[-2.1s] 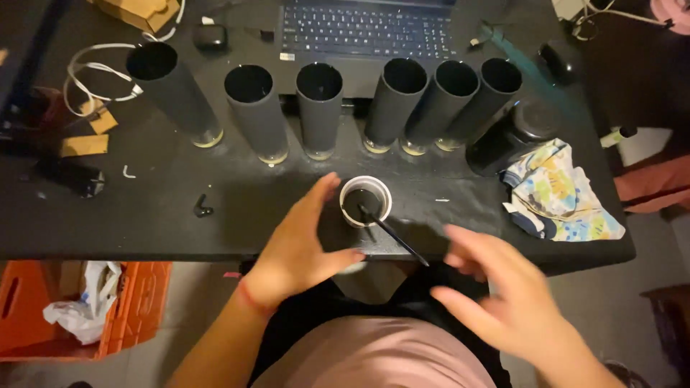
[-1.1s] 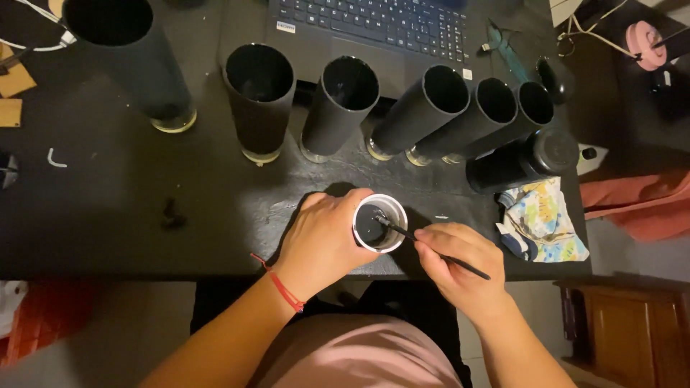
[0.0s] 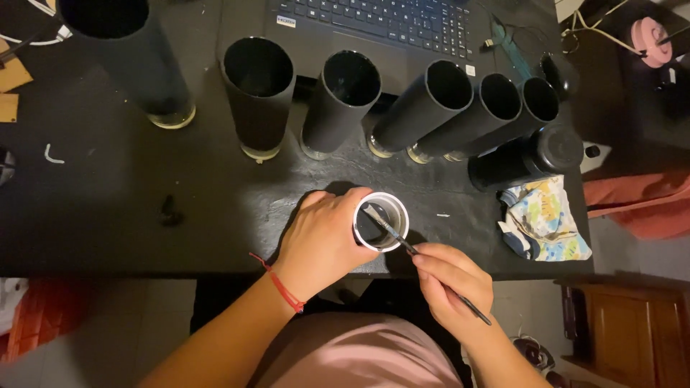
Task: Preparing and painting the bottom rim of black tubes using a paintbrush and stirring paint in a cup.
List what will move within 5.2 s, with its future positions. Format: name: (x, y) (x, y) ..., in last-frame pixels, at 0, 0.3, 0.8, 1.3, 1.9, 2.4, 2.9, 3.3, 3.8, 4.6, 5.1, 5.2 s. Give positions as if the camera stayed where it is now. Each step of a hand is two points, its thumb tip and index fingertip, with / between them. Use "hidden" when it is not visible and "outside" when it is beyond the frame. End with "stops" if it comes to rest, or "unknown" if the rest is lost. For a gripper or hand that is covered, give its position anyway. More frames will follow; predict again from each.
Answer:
thin black paintbrush: (427, 264) (433, 251) (421, 235) (414, 223) (423, 227) (436, 234) (445, 235) (414, 244) (412, 224) (411, 223) stops
right hand: (423, 266)/(416, 262) (416, 243)/(411, 239) (391, 225)/(395, 233) (390, 214)/(396, 219) (398, 219)/(400, 220) (405, 222)/(406, 218) (408, 224)/(410, 222) (391, 233)/(396, 237) (386, 216)/(393, 227) (384, 224)/(387, 235) (383, 223)/(386, 235) (380, 219)/(383, 229)

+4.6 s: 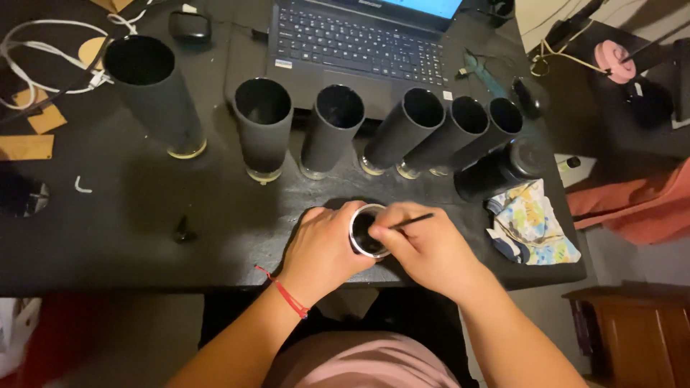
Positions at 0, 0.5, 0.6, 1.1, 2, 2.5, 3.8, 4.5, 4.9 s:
thin black paintbrush: (398, 225) (397, 221) (394, 224) (395, 239) (400, 221) (402, 233) (428, 231) (423, 218) (417, 215)
right hand: (376, 230)/(379, 240) (375, 229)/(379, 240) (372, 226)/(376, 235) (375, 235)/(378, 241) (379, 225)/(387, 233) (379, 234)/(385, 242) (416, 230)/(420, 224) (398, 216)/(401, 215) (392, 213)/(398, 213)

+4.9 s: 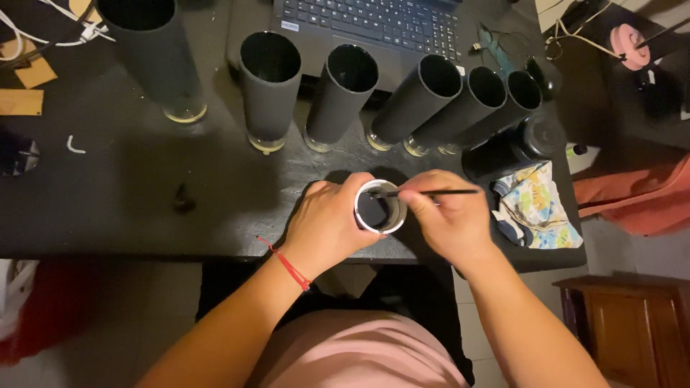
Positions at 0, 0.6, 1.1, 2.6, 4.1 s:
thin black paintbrush: (426, 193) (418, 187) (402, 201) (442, 208) (468, 205)
right hand: (400, 190)/(406, 191) (397, 188)/(401, 191) (380, 202)/(385, 208) (432, 204)/(437, 204) (460, 186)/(467, 213)

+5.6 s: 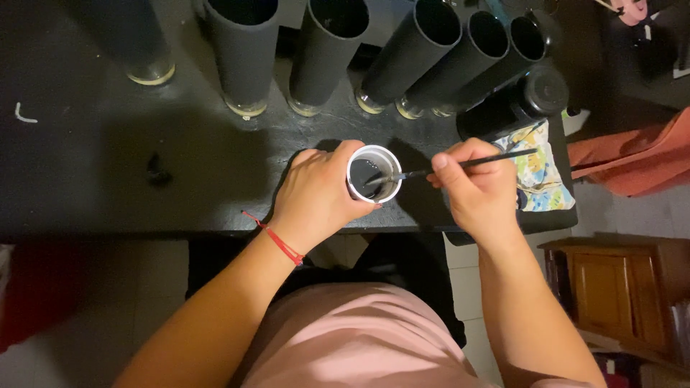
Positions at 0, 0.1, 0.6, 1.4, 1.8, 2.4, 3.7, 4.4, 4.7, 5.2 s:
thin black paintbrush: (451, 166) (448, 170) (454, 169) (465, 181) (472, 182) (461, 183) (469, 197) (466, 185) (463, 188) (460, 189)
left hand: (374, 198)/(360, 154) (374, 199)/(360, 154) (375, 198)/(362, 153) (376, 197)/(362, 153) (376, 198)/(362, 152) (375, 199)/(362, 154) (384, 179)/(381, 185) (376, 169)/(376, 173) (363, 151)/(375, 154) (332, 143)/(355, 137)
right hand: (439, 154)/(441, 172) (437, 160)/(440, 173) (450, 156)/(450, 171) (462, 168)/(464, 195) (462, 162)/(470, 202) (447, 162)/(453, 195) (441, 174)/(453, 208) (462, 164)/(458, 199) (463, 165)/(454, 201) (461, 165)/(452, 198)

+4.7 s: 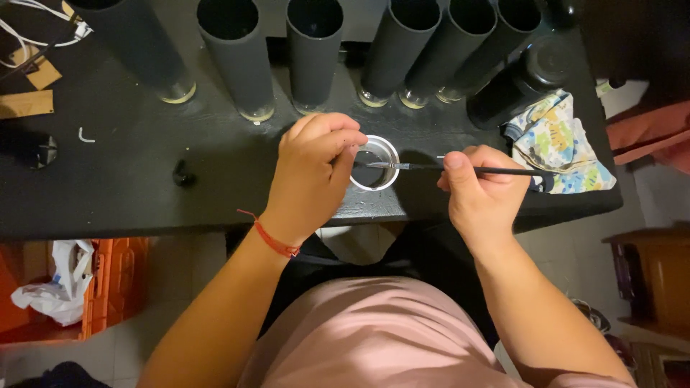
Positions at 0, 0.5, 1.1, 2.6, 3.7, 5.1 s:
thin black paintbrush: (455, 168) (453, 170) (425, 163) (414, 197) (414, 196) (426, 204)
left hand: (353, 141)/(365, 143) (328, 138)/(350, 130) (332, 186)/(362, 127) (384, 204)/(364, 144) stops
right hand: (451, 145)/(449, 183) (451, 146)/(447, 180) (405, 159)/(405, 161) (407, 190)/(414, 200) (402, 188)/(408, 189) (410, 202)/(409, 205)

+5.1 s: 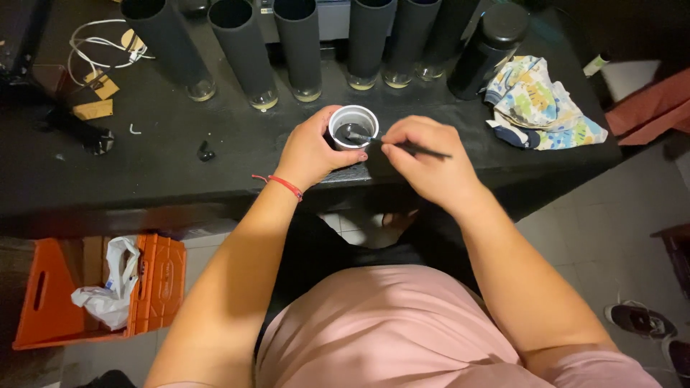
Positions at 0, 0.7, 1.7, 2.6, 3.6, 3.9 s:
thin black paintbrush: (400, 145) (392, 153) (384, 157) (392, 151) (400, 140) (396, 142)
right hand: (387, 146)/(385, 147) (383, 150)/(379, 147) (374, 154)/(373, 148) (379, 143)/(378, 137) (389, 135)/(389, 132) (386, 140)/(388, 132)

